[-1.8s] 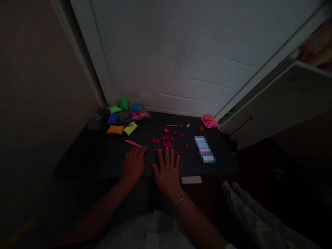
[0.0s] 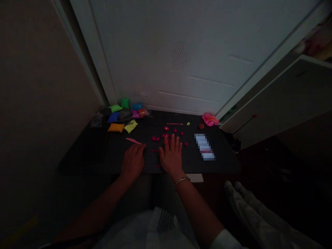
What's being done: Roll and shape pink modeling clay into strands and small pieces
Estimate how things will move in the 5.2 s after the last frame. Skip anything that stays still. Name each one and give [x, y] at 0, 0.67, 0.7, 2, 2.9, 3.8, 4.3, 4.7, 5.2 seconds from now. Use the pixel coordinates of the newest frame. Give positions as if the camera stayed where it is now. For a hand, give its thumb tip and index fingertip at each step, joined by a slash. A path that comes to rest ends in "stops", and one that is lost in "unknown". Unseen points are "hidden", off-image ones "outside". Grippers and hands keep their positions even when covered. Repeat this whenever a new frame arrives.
thin pink clay strand: [170, 165] [168, 167] [167, 166] [169, 168] [169, 169] [165, 172] [166, 169] [167, 166] [167, 166]
thin pink clay strand: [167, 152] [167, 152] [167, 152] [167, 152] [167, 152] [167, 159] [168, 158] [168, 162] [168, 163]
left hand: [141, 154]/[146, 146] [142, 154]/[146, 146] [142, 154]/[146, 146] [167, 173]/[168, 158] [161, 176]/[166, 161] [163, 179]/[166, 164] [161, 178]/[164, 162] [151, 166]/[153, 156] [151, 162]/[151, 163]
right hand: [160, 150]/[166, 138] [160, 151]/[167, 138] [160, 150]/[167, 138] [172, 173]/[172, 160] [175, 175]/[176, 162] [167, 177]/[168, 163] [167, 178]/[170, 163] [187, 163]/[184, 155] [183, 162]/[181, 162]

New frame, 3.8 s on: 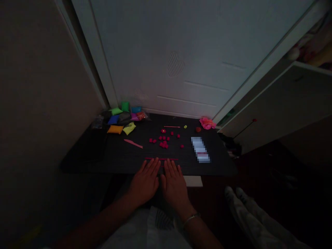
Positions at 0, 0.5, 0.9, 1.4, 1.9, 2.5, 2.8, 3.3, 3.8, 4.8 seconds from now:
thin pink clay strand: [161, 172] [162, 169] [163, 166] [163, 166] [163, 166] [163, 166] [164, 167] [163, 164] stops
thin pink clay strand: [162, 159] [163, 158] [163, 162] [163, 163] [164, 160] [165, 152] stops
left hand: [158, 178]/[162, 164] [156, 177]/[160, 163] [147, 166]/[149, 156] [147, 162]/[147, 163] [148, 161]/[148, 162] [149, 152]/[150, 151] [154, 167]/[155, 166] [157, 168]/[160, 160] [159, 174]/[161, 161] [156, 166]/[157, 164]
right hand: [163, 177]/[164, 163] [162, 177]/[166, 164] [182, 164]/[180, 156] [179, 162]/[177, 163] [180, 160]/[179, 161] [182, 155]/[181, 151] [172, 170]/[171, 165] [168, 168]/[166, 158] [163, 176]/[164, 163] [167, 166]/[166, 162]

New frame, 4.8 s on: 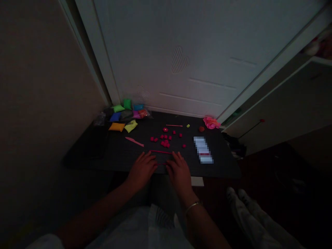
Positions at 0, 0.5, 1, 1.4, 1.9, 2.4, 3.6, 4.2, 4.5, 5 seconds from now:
thin pink clay strand: [162, 164] [162, 162] [163, 161] [164, 161] [164, 162] [163, 162] [162, 161] [161, 158] stops
left hand: [156, 166]/[157, 163] [157, 163]/[158, 163] [159, 165]/[162, 164] [161, 177]/[165, 165] [152, 170]/[157, 155] [151, 170]/[156, 157] [151, 160]/[153, 157] [153, 157]/[153, 158] [155, 165]/[159, 157] [157, 169]/[160, 158]
right hand: [168, 166]/[166, 162] [165, 164]/[164, 163] [166, 165]/[164, 161] [165, 176]/[164, 164] [169, 175]/[172, 160] [157, 174]/[161, 161] [175, 165]/[173, 160] [170, 162]/[169, 160] [169, 162]/[167, 156] [163, 168]/[166, 157]

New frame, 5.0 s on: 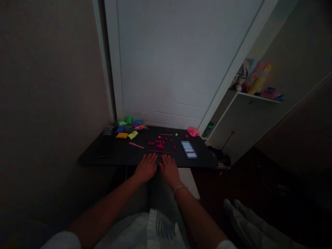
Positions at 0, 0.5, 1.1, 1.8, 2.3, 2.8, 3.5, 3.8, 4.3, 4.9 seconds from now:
left hand: [155, 166]/[157, 159] [149, 162]/[152, 156] [150, 164]/[154, 158] [159, 165]/[159, 157] [157, 164]/[159, 157] [157, 161]/[158, 154] [150, 159]/[153, 154] [149, 156]/[149, 157] [152, 148]/[151, 150] [148, 155]/[149, 154]
right hand: [161, 165]/[162, 158] [163, 162]/[160, 158] [160, 158]/[159, 158] [162, 162]/[161, 157] [167, 162]/[166, 155] [163, 161]/[162, 155] [170, 160]/[168, 155] [171, 157]/[171, 158] [171, 152]/[171, 154] [153, 162]/[156, 154]

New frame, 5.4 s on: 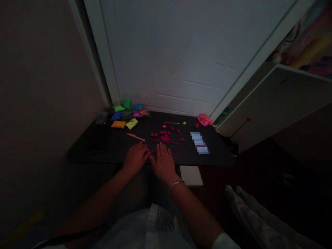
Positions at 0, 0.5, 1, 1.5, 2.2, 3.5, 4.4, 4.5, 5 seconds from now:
left hand: [149, 153]/[148, 153] [159, 159]/[159, 149] [158, 158]/[160, 147] [155, 154]/[157, 153] [160, 160]/[164, 154] [145, 150]/[150, 144] [145, 151]/[152, 146] [145, 151]/[151, 147] [141, 148]/[149, 141]
right hand: [149, 157]/[157, 146] [164, 160]/[166, 150] [164, 158]/[166, 149] [164, 154]/[163, 154] [168, 157]/[166, 152] [155, 154]/[158, 143] [160, 153]/[161, 144] [155, 157]/[159, 147] [148, 153]/[155, 141]

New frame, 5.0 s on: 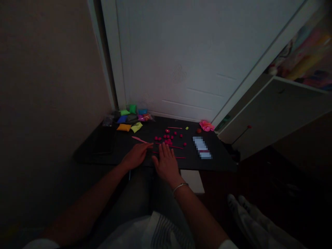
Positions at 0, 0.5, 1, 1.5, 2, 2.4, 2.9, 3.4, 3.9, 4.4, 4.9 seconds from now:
thin pink clay strand: [167, 155] [168, 156] [166, 157] [170, 155] [169, 159] [173, 155] [172, 156] [172, 157] [173, 158] [171, 159] [172, 155]
left hand: [146, 151]/[154, 144] [141, 150]/[149, 141] [150, 147]/[153, 139] [167, 145]/[165, 134] [167, 146]/[166, 135] [161, 143]/[158, 131] [169, 165]/[171, 155] [169, 164]/[171, 154] [164, 165]/[166, 153] [160, 167]/[162, 156] [159, 164]/[160, 153]
right hand: [153, 155]/[159, 144] [144, 161]/[152, 149] [177, 157]/[182, 147] [174, 144]/[177, 134] [171, 145]/[171, 134] [188, 139]/[191, 128] [172, 165]/[172, 155] [172, 164]/[173, 155] [179, 161]/[182, 151] [179, 168]/[181, 157] [180, 165]/[183, 155]

